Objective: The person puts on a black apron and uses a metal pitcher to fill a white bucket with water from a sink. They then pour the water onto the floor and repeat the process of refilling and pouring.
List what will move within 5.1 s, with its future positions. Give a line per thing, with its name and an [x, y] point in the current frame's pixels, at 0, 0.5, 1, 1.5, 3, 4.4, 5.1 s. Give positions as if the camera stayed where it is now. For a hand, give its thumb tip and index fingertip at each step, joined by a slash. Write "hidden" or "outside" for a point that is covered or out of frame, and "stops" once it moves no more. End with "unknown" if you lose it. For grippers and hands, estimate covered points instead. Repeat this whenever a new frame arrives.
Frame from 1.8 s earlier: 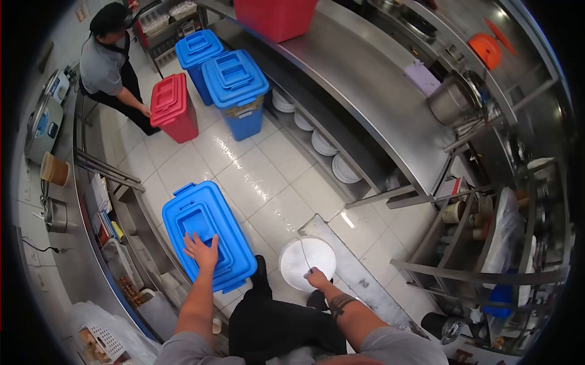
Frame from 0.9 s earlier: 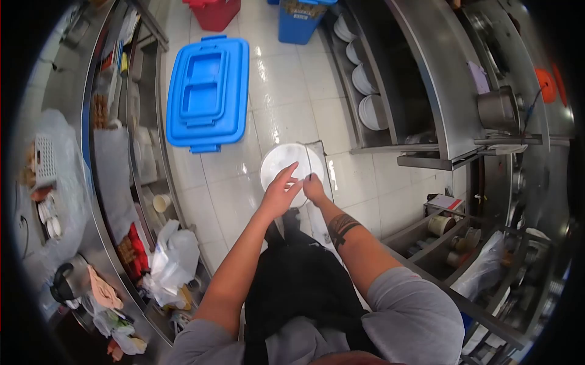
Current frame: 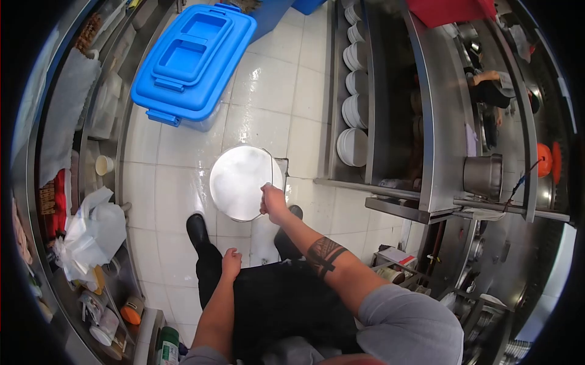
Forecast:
white plastic bucket: [245, 182] [244, 194] [244, 241] [265, 236] [238, 162] [297, 95] [263, 141]
left hand: [241, 253]/[237, 248] [245, 261]/[243, 257] [225, 245]/[235, 241] [231, 244]/[237, 244] [220, 201]/[223, 202] [300, 106]/[299, 111] [254, 180]/[256, 186]
right hand: [265, 185]/[261, 189] [259, 191]/[256, 197] [270, 247]/[275, 255] [302, 253]/[306, 258] [260, 148]/[266, 150] [316, 75]/[317, 77] [290, 127]/[291, 131]

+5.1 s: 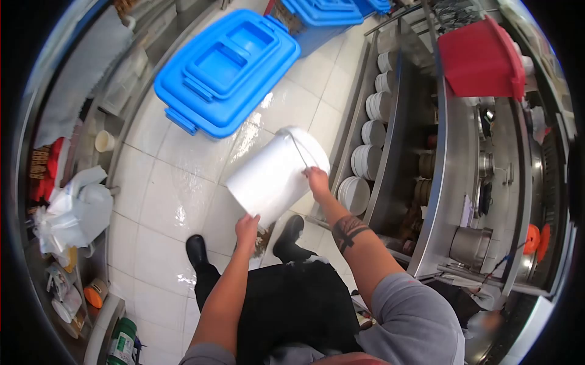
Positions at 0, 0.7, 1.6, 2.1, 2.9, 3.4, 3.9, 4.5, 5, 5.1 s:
white plastic bucket: [277, 176] [192, 243] [301, 348] outside outside hidden hidden outside outside outside
left hand: [259, 213]/[258, 219] [149, 268]/[141, 258] [240, 314]/[238, 301] [238, 328]/[240, 324] outside outside outside outside outside outside
right hand: [306, 169]/[306, 173] [279, 290]/[272, 292] outside outside outside unknown

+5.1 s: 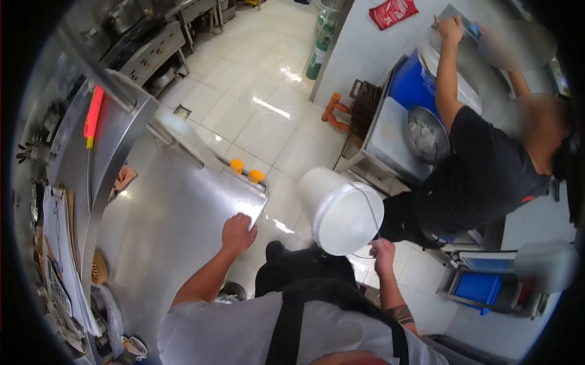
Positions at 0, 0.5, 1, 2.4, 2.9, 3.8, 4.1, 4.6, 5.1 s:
white plastic bucket: [341, 212] [329, 169] [297, 120] [277, 22] [285, 13] outside outside outside outside
left hand: [255, 225]/[249, 221] [256, 221]/[241, 208] [252, 220]/[237, 204] [215, 91]/[216, 93] [225, 43]/[225, 45] outside outside outside outside
right hand: [373, 239]/[374, 245] [336, 151]/[340, 154] [302, 97]/[307, 98] [283, 3]/[285, 3] outside outside outside outside outside

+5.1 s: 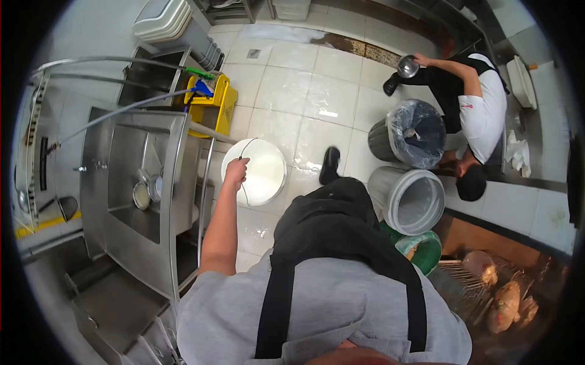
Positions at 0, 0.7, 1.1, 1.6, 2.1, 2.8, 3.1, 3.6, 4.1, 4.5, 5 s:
white plastic bucket: [254, 172] [266, 93] [267, 80] [280, 49] [289, 32] stops
left hand: [249, 157]/[247, 160] [263, 67]/[262, 70] [270, 42]/[269, 49] [281, 16]/[280, 23] [303, 6]/[302, 11] [315, 7]/[316, 13] [316, 0]/[316, 7] [323, 3]/[325, 9] [347, 15]/[348, 21] [334, 17]/[336, 23] [333, 43]/[334, 50]
right hand: [384, 255]/[386, 255] [374, 33]/[374, 36] [385, 34]/[387, 38] outside outside outside outside outside outside outside outside

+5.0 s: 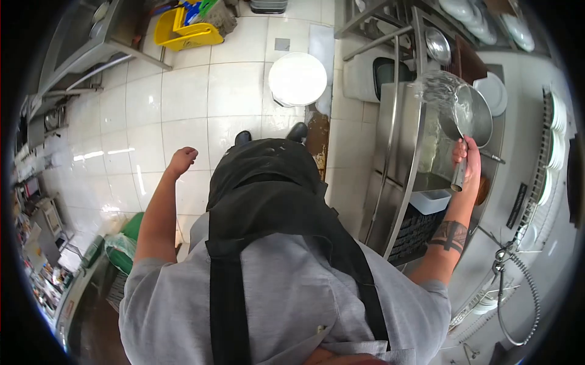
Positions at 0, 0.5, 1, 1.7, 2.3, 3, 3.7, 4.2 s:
white plastic bucket: [297, 80] [297, 80] [297, 80] [297, 80] [297, 81] [317, 122] [284, 56] [287, 67]
metal saucepan with long handle: [466, 116] [459, 106] [467, 79] [458, 139] hidden hidden hidden hidden
left hand: [196, 150]/[196, 152] [157, 188]/[158, 191] [189, 145]/[189, 148] [233, 162]/[227, 163] [303, 105]/[302, 102] [337, 111]/[328, 110] [267, 18]/[266, 21] [289, 54]/[279, 48]
right hand: [465, 133]/[462, 139] [454, 124]/[452, 132] [450, 104]/[450, 114] [452, 151]/[456, 154] [348, 163]/[347, 162] [341, 162]/[335, 161] [295, 72]/[299, 77] [318, 120]/[321, 118]

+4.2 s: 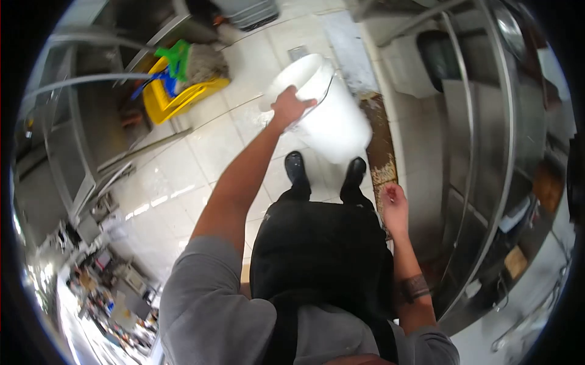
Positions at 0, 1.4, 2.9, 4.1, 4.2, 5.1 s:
white plastic bucket: [320, 109] [325, 87] stops
metal saucepan with long handle: hidden [522, 150] hidden [564, 170] [548, 172] [557, 192]
left hand: [315, 100]/[297, 93] [299, 267]/[293, 266] [263, 274]/[265, 273] [292, 308]/[293, 307] [305, 314]/[303, 312] [310, 295]/[307, 291]
right hand: [385, 190]/[387, 185] [515, 177]/[517, 172] unknown

